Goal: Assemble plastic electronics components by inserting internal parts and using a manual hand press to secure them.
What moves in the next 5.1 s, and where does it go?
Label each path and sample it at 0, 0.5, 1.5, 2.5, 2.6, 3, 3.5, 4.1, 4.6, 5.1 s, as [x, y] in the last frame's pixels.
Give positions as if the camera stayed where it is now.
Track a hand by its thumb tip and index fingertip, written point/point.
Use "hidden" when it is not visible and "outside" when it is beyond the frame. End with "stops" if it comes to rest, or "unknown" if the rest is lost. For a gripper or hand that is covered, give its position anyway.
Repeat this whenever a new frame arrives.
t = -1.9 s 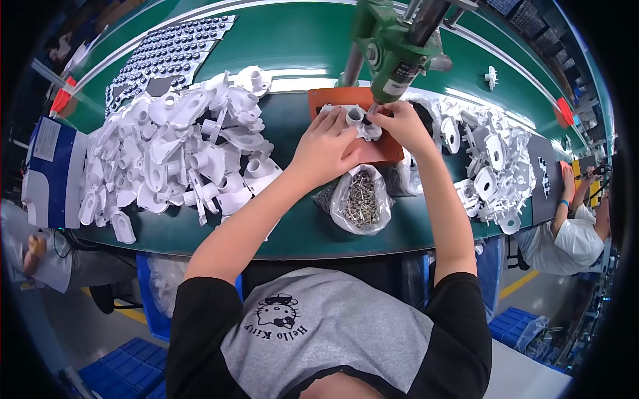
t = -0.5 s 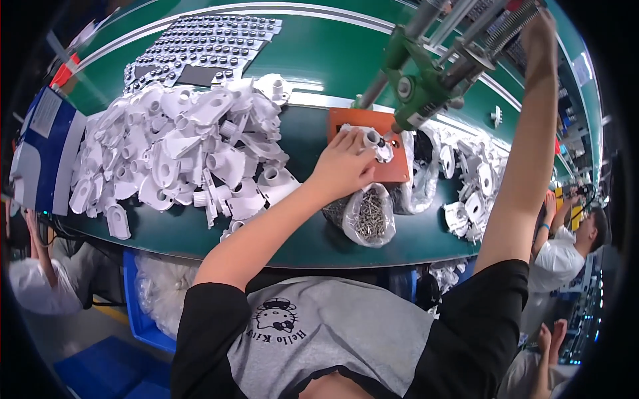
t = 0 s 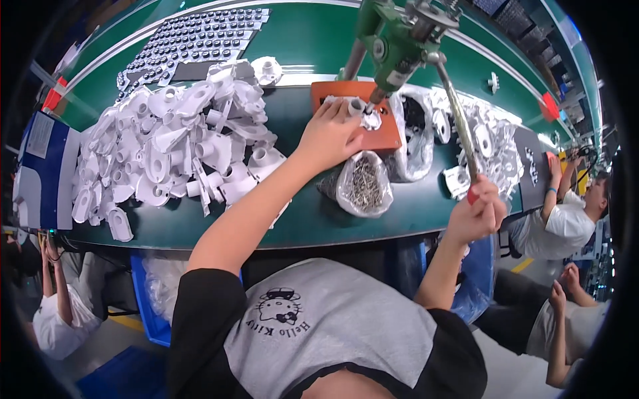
metal press lever with red knob: [459, 125] [475, 25] [429, 32] [429, 32] [429, 32] [429, 32] [429, 32] [429, 32] hidden hidden
white plastic housing assembly: [359, 112] [358, 113] [340, 29] hidden hidden hidden [461, 58] stops
white plastic housing with tube: [266, 71] [266, 71] [266, 71] [266, 71] [266, 71] [266, 71] [300, 67] [236, 213] [267, 208] [305, 215]
white plastic cover plate: hidden hidden hidden hidden hidden hidden hidden [438, 111] [442, 136] [334, 182]
left hand: [357, 138]/[353, 120] [358, 131]/[349, 105] [320, 40]/[317, 37] [288, 77]/[274, 72] [285, 74]/[273, 71] [282, 76]/[279, 57] [285, 83]/[274, 64] [207, 228]/[220, 179] [276, 227]/[264, 177] [329, 225]/[301, 177]
right hand: [486, 204]/[480, 199] [511, 19]/[508, 8] [402, 206]/[398, 204] [395, 203]/[393, 200] [395, 203]/[393, 199] [396, 201]/[394, 199] [392, 201]/[391, 198] [423, 121]/[435, 113] [455, 140]/[449, 139] [357, 184]/[341, 170]

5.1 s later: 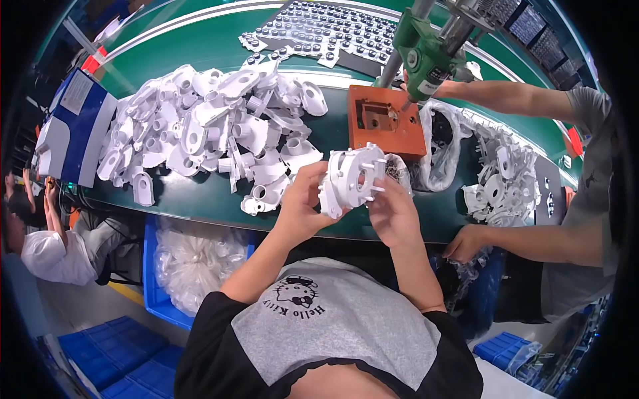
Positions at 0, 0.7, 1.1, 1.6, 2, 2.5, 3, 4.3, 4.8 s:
white plastic housing with tube: [334, 187] [334, 166] [329, 165] [393, 117] [392, 110] [400, 113] [393, 114] [388, 114] [393, 117]
white plastic cover plate: [361, 175] [348, 172] [330, 173] [399, 127] [395, 121] [400, 123] stops
small black plastic insert: hidden hidden hidden hidden hidden hidden [442, 125] [396, 117] [396, 117]
left hand: [351, 214]/[332, 163] [330, 200]/[309, 157] [316, 187]/[305, 159] [383, 125]/[388, 115] [378, 122]/[382, 112] [380, 126]/[387, 118] [394, 150]/[388, 122] [391, 143]/[385, 122] [389, 141]/[386, 122]
right hand: [383, 179]/[370, 165] [352, 192]/[347, 173] [402, 162]/[402, 155] [430, 147]/[432, 147] [433, 150]/[437, 147] [432, 148]/[435, 146] [441, 127]/[441, 125] [409, 144]/[414, 136] [380, 185]/[384, 174]

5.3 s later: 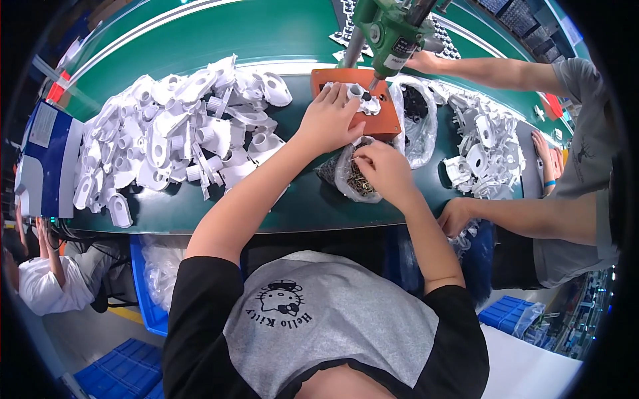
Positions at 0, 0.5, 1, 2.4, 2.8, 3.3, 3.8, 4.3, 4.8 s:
metal press lever with red knob: hidden hidden hidden outside outside [444, 93] [416, 11] [431, 21] [431, 21]
white plastic housing with tube: [356, 96] [357, 94] [358, 93] [344, 91] [351, 92] [344, 92] [334, 90] [327, 87] [209, 38]
white plastic cover plate: [369, 105] [371, 105] [372, 104] [351, 98] [357, 100] [350, 102] [347, 95] [328, 83] [314, 53]
small metal pin: [354, 160] [373, 92] [367, 94] hidden hidden hidden hidden hidden hidden
left hand: [359, 122]/[354, 96] [360, 123]/[353, 102] [359, 122]/[353, 100] [354, 137]/[342, 104] [360, 135]/[353, 98] [352, 131]/[341, 96] [355, 130]/[341, 80] [336, 90]/[336, 78] [259, 38]/[240, 20]
right hand: [357, 161]/[358, 157] [375, 93]/[377, 89] [368, 94]/[373, 94] outside unknown

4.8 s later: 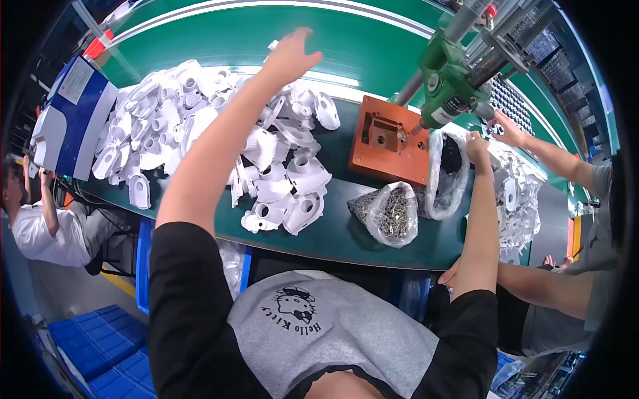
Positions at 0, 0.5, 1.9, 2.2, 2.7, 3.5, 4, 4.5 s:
white plastic housing with tube: [277, 49] [371, 63] stops
white plastic cover plate: [406, 106] [426, 80] stops
white plastic housing with tube: [272, 76] [268, 74] [380, 197] [386, 184] [391, 128] stops
white plastic cover plate: hidden [475, 142] [392, 196] [394, 193] [401, 141] [404, 146] stops
small black plastic insert: hidden hidden hidden hidden hidden [450, 168] [416, 135] [407, 137]
left hand: [319, 56]/[303, 31] [273, 84]/[252, 58] [381, 211]/[385, 166] [381, 202]/[370, 185] [379, 144]/[384, 139] [391, 163]/[385, 143] stops
right hand: [467, 136]/[470, 134] [470, 141]/[485, 130] [363, 219]/[404, 171] [368, 214]/[412, 167] [446, 173]/[452, 167] [450, 167]/[455, 166] [420, 136]/[421, 127] [409, 141]/[410, 136]

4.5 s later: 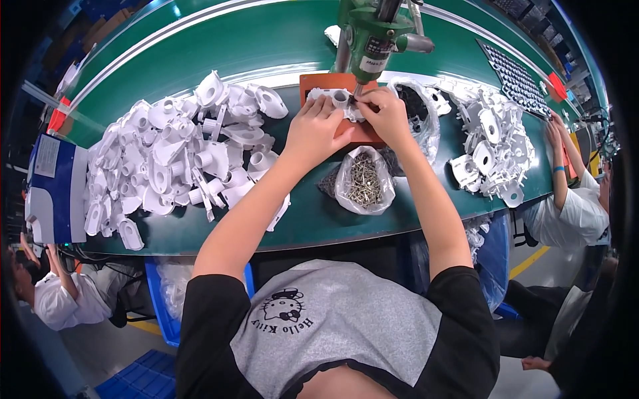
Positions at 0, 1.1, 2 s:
small metal pin: hidden [367, 159] [360, 98]
right hand: [359, 104]/[360, 99] [376, 165]/[372, 156] [368, 101]/[369, 96]

